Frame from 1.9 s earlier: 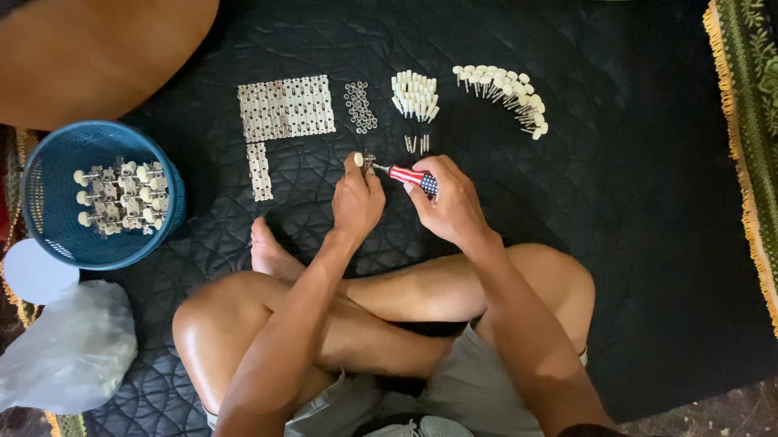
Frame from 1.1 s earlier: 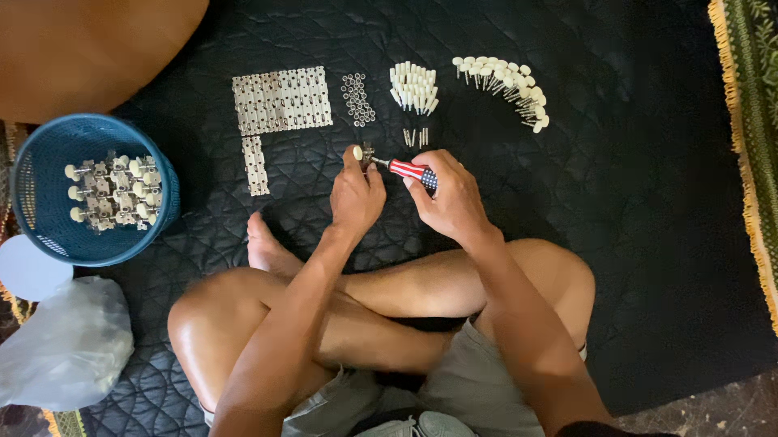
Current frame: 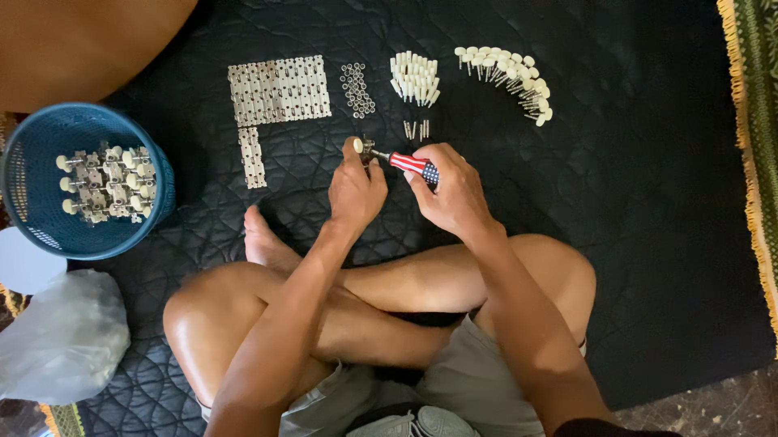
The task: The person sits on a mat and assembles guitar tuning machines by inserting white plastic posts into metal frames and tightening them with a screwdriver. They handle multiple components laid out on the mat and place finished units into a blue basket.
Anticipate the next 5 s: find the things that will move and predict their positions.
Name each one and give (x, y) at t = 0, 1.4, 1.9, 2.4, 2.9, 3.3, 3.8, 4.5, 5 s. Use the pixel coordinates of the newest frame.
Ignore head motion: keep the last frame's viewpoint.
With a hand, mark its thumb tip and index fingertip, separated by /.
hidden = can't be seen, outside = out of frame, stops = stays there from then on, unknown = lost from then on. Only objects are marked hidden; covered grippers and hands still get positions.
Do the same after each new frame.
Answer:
right hand: (410, 176)/(415, 158) (409, 166)/(414, 156) (412, 164)/(422, 152) (411, 161)/(422, 151) (418, 160)/(427, 149) (411, 163)/(425, 152) (410, 176)/(420, 152) stops

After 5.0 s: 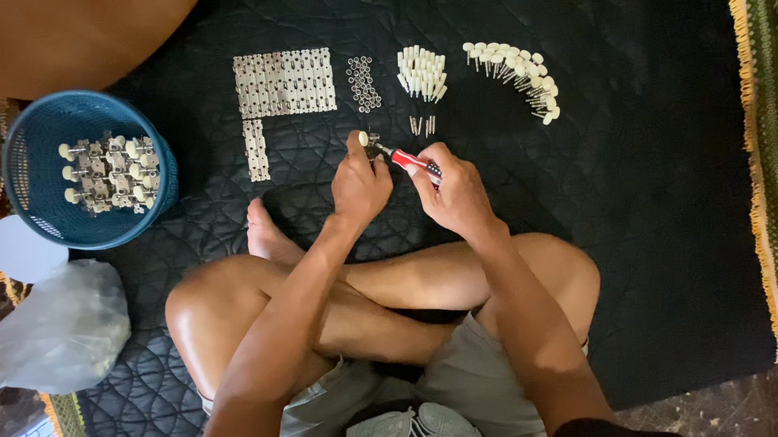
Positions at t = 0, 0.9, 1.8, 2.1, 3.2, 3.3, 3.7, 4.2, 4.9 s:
right hand: (412, 169)/(420, 162) (414, 169)/(415, 161) (412, 160)/(421, 155) (413, 179)/(421, 157) (415, 173)/(420, 154) (415, 168)/(420, 153) (412, 176)/(422, 149) (417, 157)/(426, 144) (412, 172)/(428, 141)

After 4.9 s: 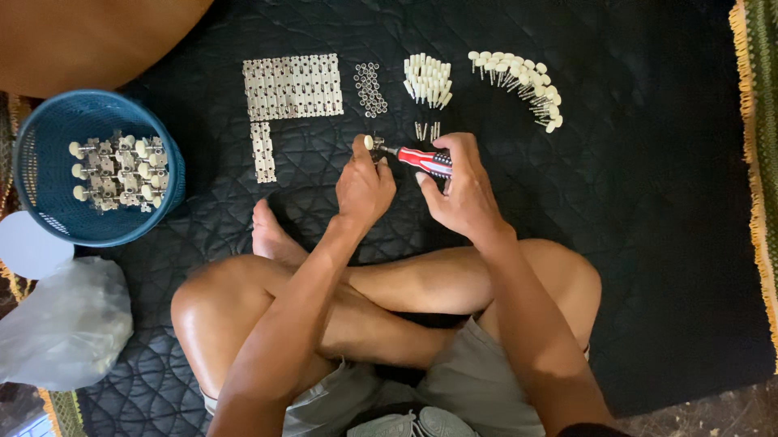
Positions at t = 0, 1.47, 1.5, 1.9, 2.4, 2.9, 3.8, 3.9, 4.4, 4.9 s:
left hand: (382, 163)/(363, 140) (385, 164)/(366, 140) (386, 165)/(368, 141) (386, 164)/(368, 140) (384, 163)/(364, 138) (385, 164)/(363, 138) (386, 165)/(363, 138) (384, 164)/(363, 137) (385, 166)/(361, 138) (390, 179)/(374, 153)
right hand: (418, 176)/(434, 146) (424, 169)/(439, 152) (426, 168)/(440, 151) (423, 163)/(437, 150) (421, 178)/(429, 158) (419, 179)/(428, 160) (419, 177)/(429, 160) (420, 177)/(430, 160) (420, 178)/(429, 161) (419, 183)/(426, 167)

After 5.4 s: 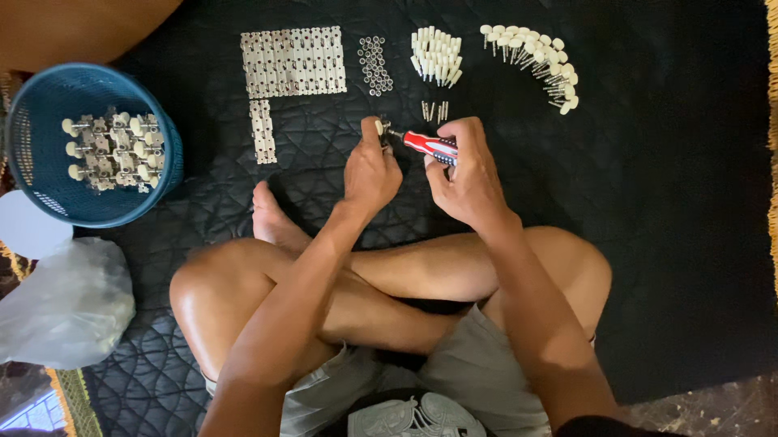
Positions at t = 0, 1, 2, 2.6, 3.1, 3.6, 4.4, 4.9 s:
flag-patterned screwdriver: (424, 143) (427, 144) (422, 180) (435, 190) (430, 185) stops
metal guitar tuning machine with three white knobs: (385, 138) (386, 137) (394, 139) (417, 176) (431, 131) (422, 142) (404, 140) (119, 155)
left hand: (386, 154)/(376, 121) (385, 147)/(384, 125) (382, 112)/(400, 107) (429, 145)/(438, 157) (413, 132)/(417, 125) (404, 132)/(408, 127) (390, 128)/(391, 120) (350, 109)/(380, 121)
right hand: (431, 158)/(439, 134) (431, 145)/(445, 140) (432, 191)/(433, 177) (431, 157)/(420, 136) (456, 131)/(456, 118) (440, 136)/(452, 146) (418, 154)/(414, 152) (147, 186)/(134, 173)

